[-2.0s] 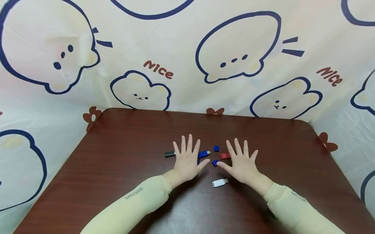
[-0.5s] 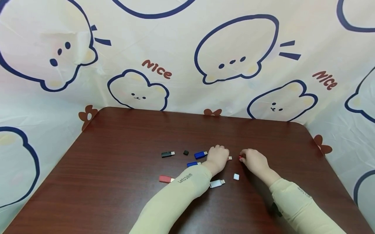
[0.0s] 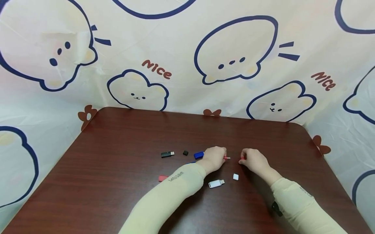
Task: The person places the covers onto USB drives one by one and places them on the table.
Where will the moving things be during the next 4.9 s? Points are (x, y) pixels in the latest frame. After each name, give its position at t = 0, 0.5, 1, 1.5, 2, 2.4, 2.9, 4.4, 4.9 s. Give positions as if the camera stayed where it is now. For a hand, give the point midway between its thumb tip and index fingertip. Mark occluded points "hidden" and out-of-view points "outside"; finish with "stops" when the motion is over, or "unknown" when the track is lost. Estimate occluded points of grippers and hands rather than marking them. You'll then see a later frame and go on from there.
red USB drive: (225, 158) (209, 158) (203, 159) (204, 160) (205, 161) (206, 163) stops
red USB cap: (242, 157) (227, 159) (223, 160) (220, 162) (218, 162) stops
left hand: (220, 160) (208, 160) (200, 158) (199, 159) (200, 160) (202, 162) (204, 163) stops
right hand: (237, 161) (221, 161) (218, 162) (216, 162) (214, 161) (212, 162) (211, 163) stops

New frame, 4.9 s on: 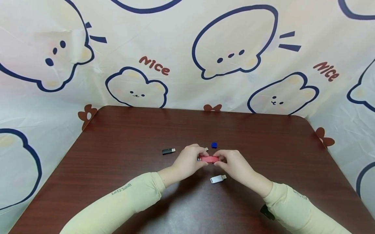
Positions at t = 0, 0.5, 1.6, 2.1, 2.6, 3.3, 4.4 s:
red USB drive: (207, 159) (207, 159) (207, 161) (208, 160) (209, 160) (211, 161) (230, 153)
red USB cap: (216, 159) (215, 160) (216, 160) (216, 160) (218, 160) (220, 162) (238, 154)
right hand: (210, 162) (210, 162) (209, 163) (210, 163) (211, 163) (210, 164) (228, 155)

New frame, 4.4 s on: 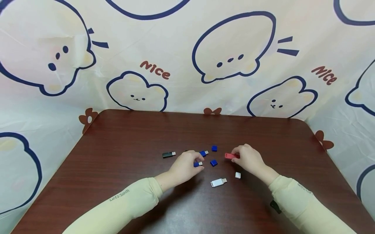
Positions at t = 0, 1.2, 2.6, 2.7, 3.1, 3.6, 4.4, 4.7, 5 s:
blue USB cap: (214, 162) (214, 162) (213, 162) (213, 162) (216, 161) (218, 161) stops
left hand: (199, 165) (196, 164) (191, 165) (191, 165) (191, 165) (192, 167) (191, 163) (193, 159) (194, 159)
right hand: (228, 157) (232, 155) (210, 166) (212, 166) (213, 164) (216, 163) (219, 160) stops

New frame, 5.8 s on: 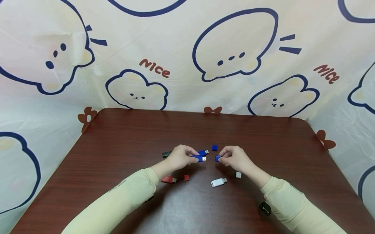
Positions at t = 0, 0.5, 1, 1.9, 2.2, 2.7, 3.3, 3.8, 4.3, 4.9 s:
blue USB cap: (218, 158) (216, 158) (215, 159) (212, 159) stops
right hand: (216, 159) (214, 159) (213, 159) (210, 159) (209, 159) (208, 160) (207, 159) stops

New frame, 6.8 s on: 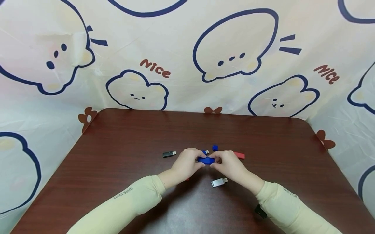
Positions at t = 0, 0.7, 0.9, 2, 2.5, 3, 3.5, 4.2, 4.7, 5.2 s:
left hand: (203, 162) (201, 163) (201, 163) (201, 164) (199, 165) (198, 166) (197, 167) stops

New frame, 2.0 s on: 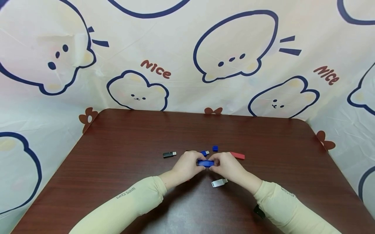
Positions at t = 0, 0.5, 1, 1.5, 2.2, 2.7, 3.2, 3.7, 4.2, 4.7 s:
left hand: (201, 164) (199, 165) (199, 166) stops
right hand: (205, 166) (205, 166) (205, 165) (206, 168) (207, 170) (206, 170) (206, 170) (210, 159) (210, 149) (212, 150)

